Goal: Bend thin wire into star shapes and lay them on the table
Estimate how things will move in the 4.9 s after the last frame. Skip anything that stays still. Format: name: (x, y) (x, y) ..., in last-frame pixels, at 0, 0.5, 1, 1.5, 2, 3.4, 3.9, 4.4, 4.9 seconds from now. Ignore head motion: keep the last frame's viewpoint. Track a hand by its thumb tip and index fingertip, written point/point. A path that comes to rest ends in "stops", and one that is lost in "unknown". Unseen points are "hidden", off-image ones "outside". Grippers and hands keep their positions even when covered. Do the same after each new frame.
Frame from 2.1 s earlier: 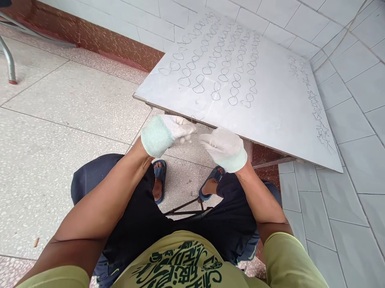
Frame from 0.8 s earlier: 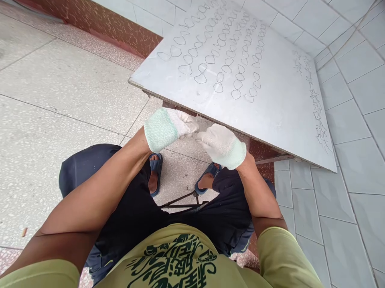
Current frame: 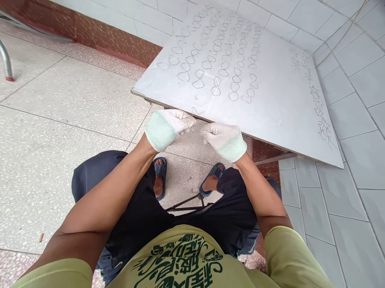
thin wire star: (196, 116) (198, 117) (200, 113) (199, 114) (197, 113) (197, 115) (194, 110) (191, 106) (192, 107)
left hand: (208, 120)/(187, 130) (203, 120)/(188, 129) (204, 118)/(195, 128) (202, 128)/(197, 128) (205, 128)/(196, 127) (208, 127)/(198, 129) (204, 125)/(196, 127) (203, 120)/(192, 122) unknown
right hand: (204, 133)/(205, 142) (198, 132)/(201, 143) (204, 128)/(205, 138) (201, 129)/(200, 137) (199, 125)/(198, 133) (200, 121)/(198, 130) (206, 123)/(200, 129) (203, 117)/(199, 120) (199, 124)/(201, 132)

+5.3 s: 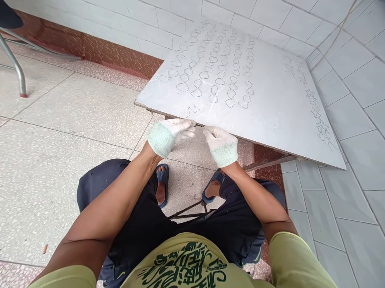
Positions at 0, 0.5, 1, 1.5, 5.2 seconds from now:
left hand: (198, 122)/(192, 127) (203, 126)/(195, 131) (202, 131)/(194, 131) (200, 130)/(194, 133) unknown
right hand: (204, 129)/(198, 135) (198, 130)/(192, 133) (203, 133)/(194, 131) (202, 135)/(193, 135) (217, 126)/(214, 126)

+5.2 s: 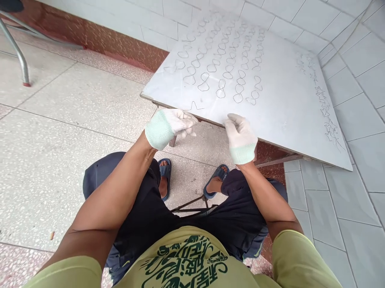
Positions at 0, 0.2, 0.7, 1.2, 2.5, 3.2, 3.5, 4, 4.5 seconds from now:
thin wire star: hidden (193, 104) (204, 115) (207, 120) stops
right hand: (224, 121)/(220, 121) (218, 124)/(215, 135) (209, 123)/(209, 134) (208, 128)/(210, 137) (209, 127)/(205, 132) (208, 129)/(208, 137) (206, 129)/(211, 139) (203, 132)/(206, 140) (209, 118)/(212, 130)

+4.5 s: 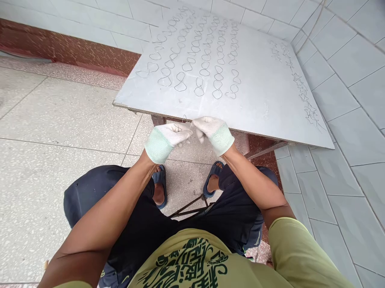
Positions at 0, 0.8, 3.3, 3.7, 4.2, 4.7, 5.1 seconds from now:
right hand: (191, 119)/(195, 130) (193, 127)/(192, 133) (197, 114)/(198, 127) (189, 130)/(195, 139) (192, 127)/(202, 137) (187, 128)/(184, 135) (187, 131)/(185, 139)

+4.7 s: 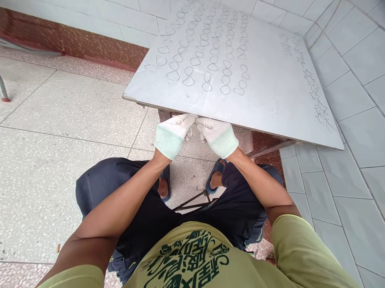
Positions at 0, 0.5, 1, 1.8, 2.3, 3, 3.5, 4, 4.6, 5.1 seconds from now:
thin wire star: (197, 119) (196, 120) (193, 125) (193, 128) (193, 128) (196, 115) (199, 123) (201, 133) (203, 124) (206, 124)
left hand: (199, 114)/(194, 129) (196, 112)/(191, 125) (195, 114)/(188, 128) (195, 113)/(189, 131) (195, 110)/(191, 130) (195, 120)/(194, 125) (200, 128)/(199, 135) (207, 143)/(205, 145) (200, 129)/(201, 131) (198, 137)/(202, 135)
right hand: (194, 122)/(190, 130) (193, 125)/(191, 134) (192, 130)/(198, 140) (191, 135)/(198, 141) (194, 132)/(201, 142) (199, 125)/(202, 135) (200, 113)/(199, 118) (203, 130)/(201, 134) (204, 121)/(203, 124) (205, 112)/(206, 118)

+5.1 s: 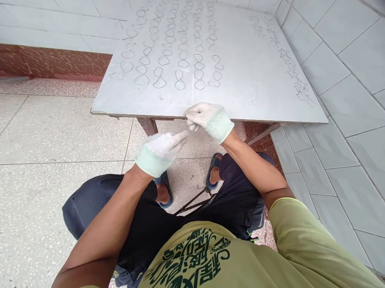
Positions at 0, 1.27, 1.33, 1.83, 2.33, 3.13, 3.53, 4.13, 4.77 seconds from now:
thin wire star: (186, 124) (193, 129) (193, 130) (193, 136) (189, 134) (176, 116) (175, 117) (171, 114) (172, 113)
left hand: (181, 139)/(186, 136) (181, 139)/(187, 131) (180, 140)/(188, 131) (181, 142)/(188, 141) (184, 140)/(184, 143) (171, 130)/(175, 137) (173, 131)/(176, 138) (169, 128)/(173, 135) (172, 119)/(173, 128)

